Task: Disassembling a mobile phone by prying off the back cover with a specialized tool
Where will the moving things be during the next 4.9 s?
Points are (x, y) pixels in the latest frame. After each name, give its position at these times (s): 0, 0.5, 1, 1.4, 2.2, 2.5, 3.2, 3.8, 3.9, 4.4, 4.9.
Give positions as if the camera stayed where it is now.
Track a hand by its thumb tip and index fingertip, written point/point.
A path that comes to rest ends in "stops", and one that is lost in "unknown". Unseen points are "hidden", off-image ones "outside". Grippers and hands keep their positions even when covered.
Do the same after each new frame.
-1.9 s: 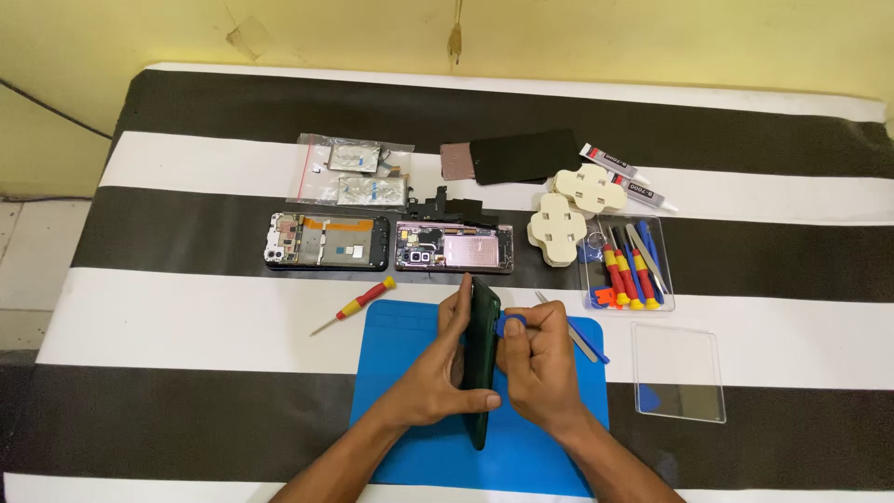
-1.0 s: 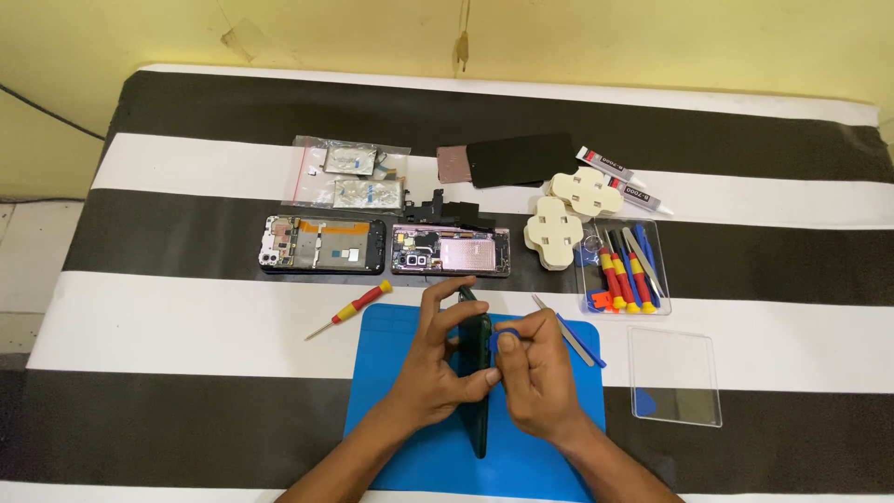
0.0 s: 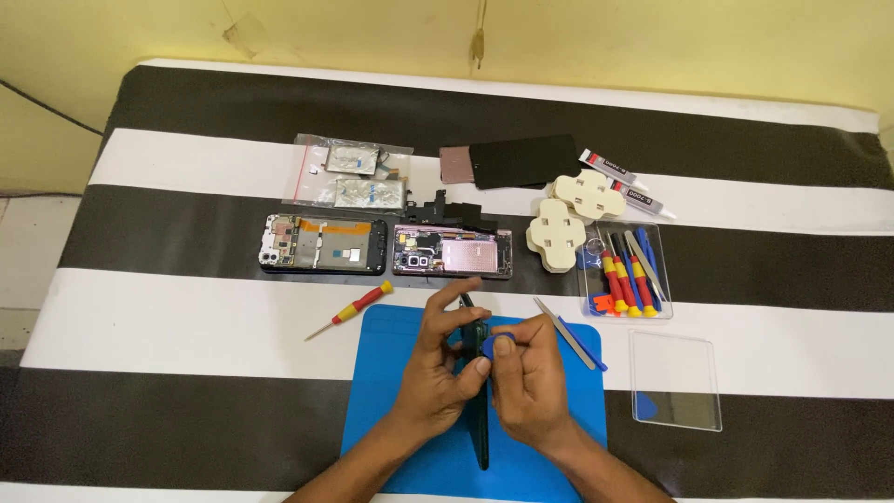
blue opening pick: (494, 342) (499, 336) (501, 327) (497, 328) (494, 323) (491, 316) (474, 326) (473, 324) (468, 329) (465, 334) (471, 363)
left hand: (487, 361)/(482, 315) (493, 361)/(487, 315) (499, 358)/(488, 309) (495, 355)/(488, 311) (499, 357)/(489, 307) (499, 356)/(487, 303) (489, 371)/(463, 318) (485, 370)/(458, 319) (481, 371)/(456, 320) (473, 355)/(448, 316) (458, 349)/(438, 312)
right hand: (501, 341)/(497, 338) (504, 335)/(503, 334) (501, 327)/(506, 324) (500, 322)/(505, 327) (501, 311)/(506, 321) (494, 305)/(499, 315) (477, 310)/(480, 324) (478, 316)/(480, 324) (473, 327)/(475, 323) (470, 325)/(473, 333) (472, 357)/(477, 366)

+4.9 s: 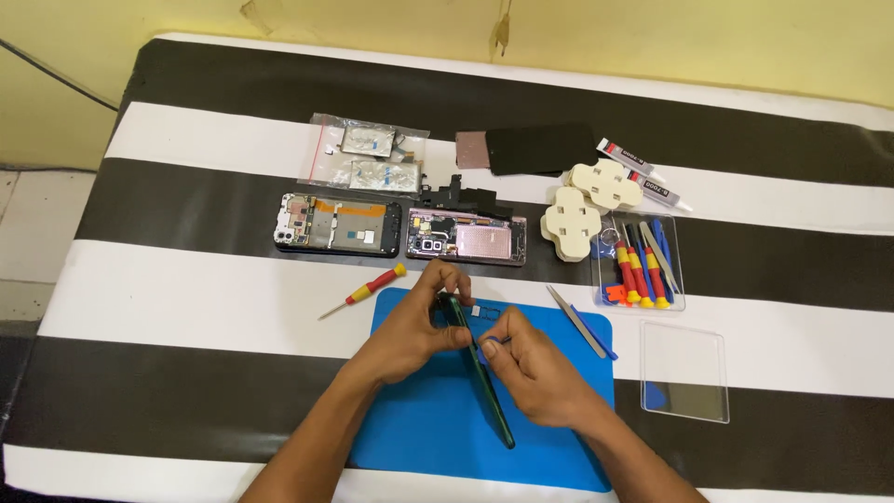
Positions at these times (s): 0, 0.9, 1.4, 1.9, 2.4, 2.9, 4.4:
green smartphone: (478, 370) (476, 367) (485, 367) (484, 354) (465, 334) (464, 334) (462, 321)
blue opening pick: (483, 349) (511, 393) (528, 398) (530, 389) (521, 374) (527, 376) (516, 379)
left hand: (474, 334)/(453, 297) (477, 324)/(455, 292) (487, 316)/(462, 290) (494, 430)/(522, 378) (488, 381)/(502, 358) (484, 375)/(498, 363) (463, 381)/(496, 359)
right hand: (484, 343)/(489, 352) (501, 401)/(507, 401) (526, 404)/(526, 409) (531, 383)/(530, 392) (522, 367)/(520, 377) (525, 378)/(523, 384) (515, 381)/(514, 386)

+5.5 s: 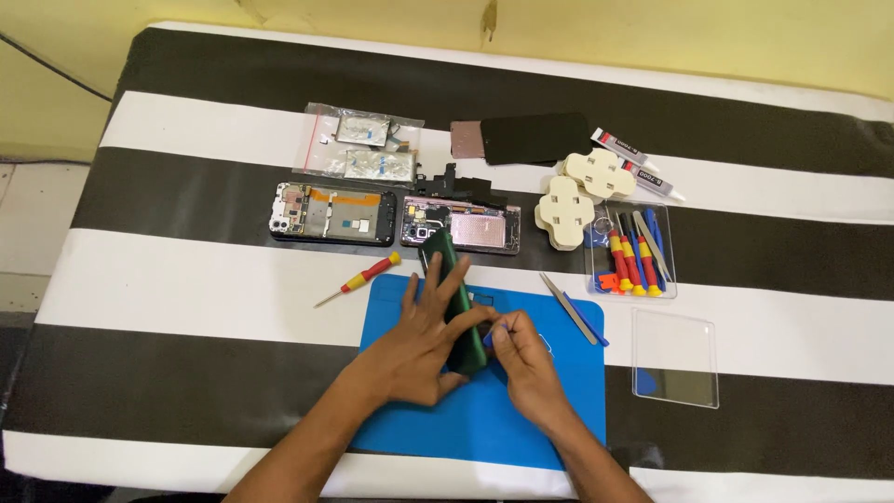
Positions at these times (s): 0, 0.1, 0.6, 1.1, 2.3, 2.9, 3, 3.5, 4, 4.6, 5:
green smartphone: (454, 302) (455, 299) (463, 319) (460, 328) (456, 319) (459, 321) (460, 322) (474, 322) stops
blue opening pick: (492, 335) (490, 334) (521, 329) (497, 346) (503, 330) (509, 333) (507, 329) (500, 330) (511, 330) (485, 332) (502, 324)
left hand: (464, 381)/(496, 313) (457, 381)/(484, 315) (469, 325)/(454, 279) (462, 319)/(452, 292) (458, 323)/(449, 296) (463, 326)/(454, 301) (463, 327)/(457, 302) (478, 328)/(472, 298) (483, 332)/(480, 302) (477, 335)/(489, 304) (485, 333)/(480, 299)
right hand: (497, 329)/(494, 343) (498, 325)/(492, 339) (521, 328)/(514, 329) (498, 349)/(507, 336) (505, 341)/(504, 322) (514, 344)/(512, 325) (514, 341)/(509, 326) (512, 340)/(499, 321) (519, 339)/(511, 322) (491, 334)/(490, 332) (507, 328)/(510, 321)

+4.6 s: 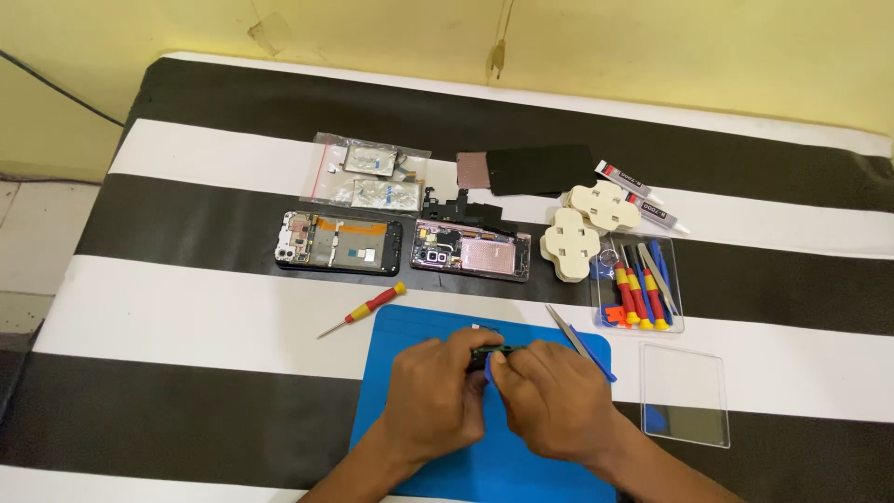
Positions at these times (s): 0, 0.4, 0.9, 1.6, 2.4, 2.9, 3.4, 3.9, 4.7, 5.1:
green smartphone: (486, 358) (484, 356) (490, 361) (482, 363) (477, 362) (448, 370) (438, 350) (436, 343) (440, 346) (424, 336)
blue opening pick: (490, 367) (509, 360) (513, 356) (505, 342) (521, 349) (514, 356) (503, 364) stops
metal tweezers: (574, 340) (574, 340) (574, 340) (574, 340) (574, 340) (574, 340) (572, 332) (578, 346) (579, 340) (485, 379)
blue plastic spudger: (591, 354) (591, 354) (591, 354) (591, 354) (591, 354) (591, 354) (588, 352) (586, 351) (583, 376) (581, 396)
left hand: (483, 371)/(495, 340) (490, 370)/(486, 334) (495, 373)/(480, 360) (485, 364)/(464, 367) (475, 357)/(454, 360) (441, 329)/(460, 318) (412, 305)/(419, 298) (406, 298)/(424, 289) (416, 302)/(436, 297) (395, 318)/(406, 301)
right hand: (497, 372)/(496, 370) (513, 365)/(516, 358) (519, 354)/(521, 352) (507, 344)/(509, 346) (522, 358)/(527, 353) (518, 361)/(506, 351) (557, 356)/(565, 333) (577, 367)/(583, 354) (562, 344)/(573, 330) (471, 383)/(482, 380)

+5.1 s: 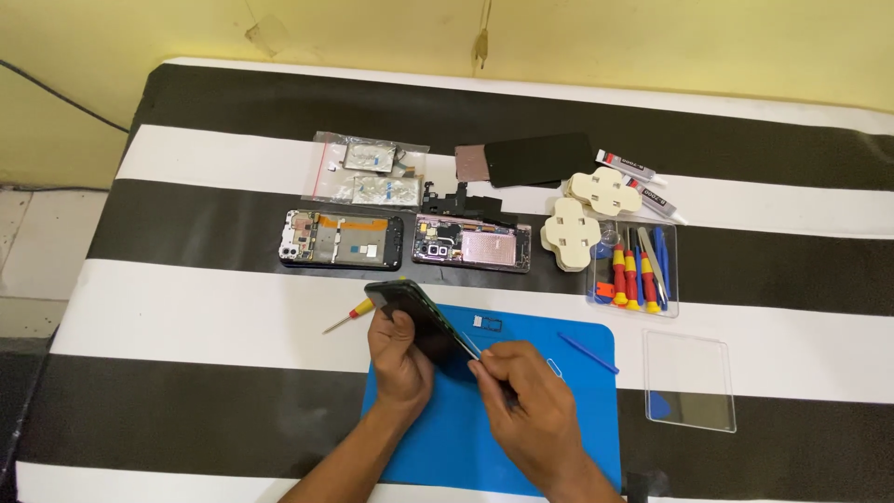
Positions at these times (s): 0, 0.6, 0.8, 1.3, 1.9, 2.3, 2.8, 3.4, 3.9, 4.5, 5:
metal tweezers: (482, 363) (485, 366) (493, 356) (477, 364) (496, 388) (500, 397) (494, 395) (509, 389) (518, 396) (509, 400) (514, 390)
left hand: (399, 312)/(410, 294) (394, 334)/(419, 324) (385, 338)/(427, 317) (451, 340)/(385, 284) (414, 319)/(370, 272) (415, 321)/(370, 273) (422, 321)/(369, 280) (424, 321)/(370, 275) (415, 313)/(366, 275) stops
right hand: (474, 372)/(485, 369) (475, 366)/(477, 352) (480, 355)/(479, 344) (466, 361)/(472, 354) (474, 381)/(479, 372) (478, 389)/(481, 381) (478, 387)/(483, 377) (488, 383)/(487, 365) (499, 392)/(500, 386) (492, 393)/(496, 380) (497, 382)/(498, 372)

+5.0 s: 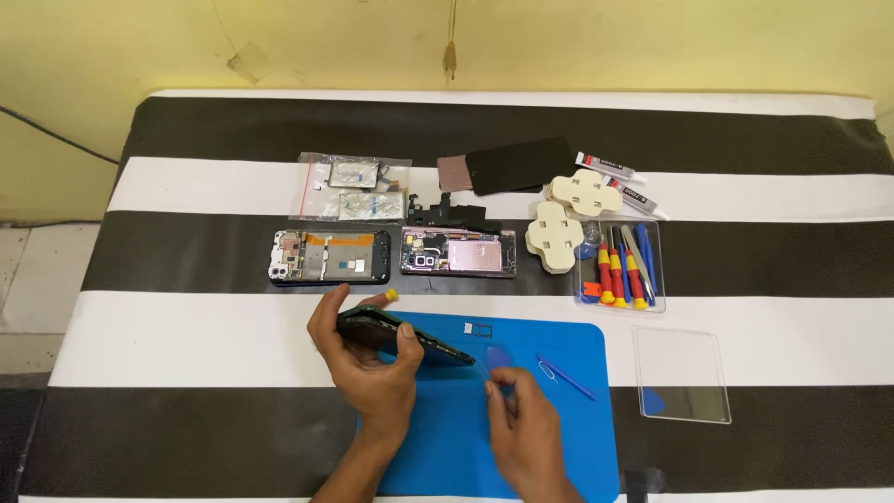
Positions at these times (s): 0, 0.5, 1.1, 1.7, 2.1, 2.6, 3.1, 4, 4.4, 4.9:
metal tweezers: (503, 394) (487, 386) (490, 381) (488, 379) (489, 382) (509, 397) (490, 400) (567, 322) (578, 331) (578, 331)
left hand: (401, 326)/(346, 292) (400, 325)/(345, 289) (400, 324)/(344, 287) (396, 326)/(345, 284) (397, 326)/(343, 286) (401, 320)/(355, 288) (353, 305)/(345, 304) (388, 317)/(348, 296) (384, 316)/(350, 300) (374, 318)/(341, 296)
right hand: (489, 387)/(490, 377) (478, 390)/(478, 349) (485, 385)/(470, 351) (481, 388)/(470, 355) (482, 389)/(470, 351) (509, 409)/(500, 360) (475, 391)/(472, 371) (558, 328)/(551, 313) (513, 383)/(509, 364) (490, 375)/(499, 372)

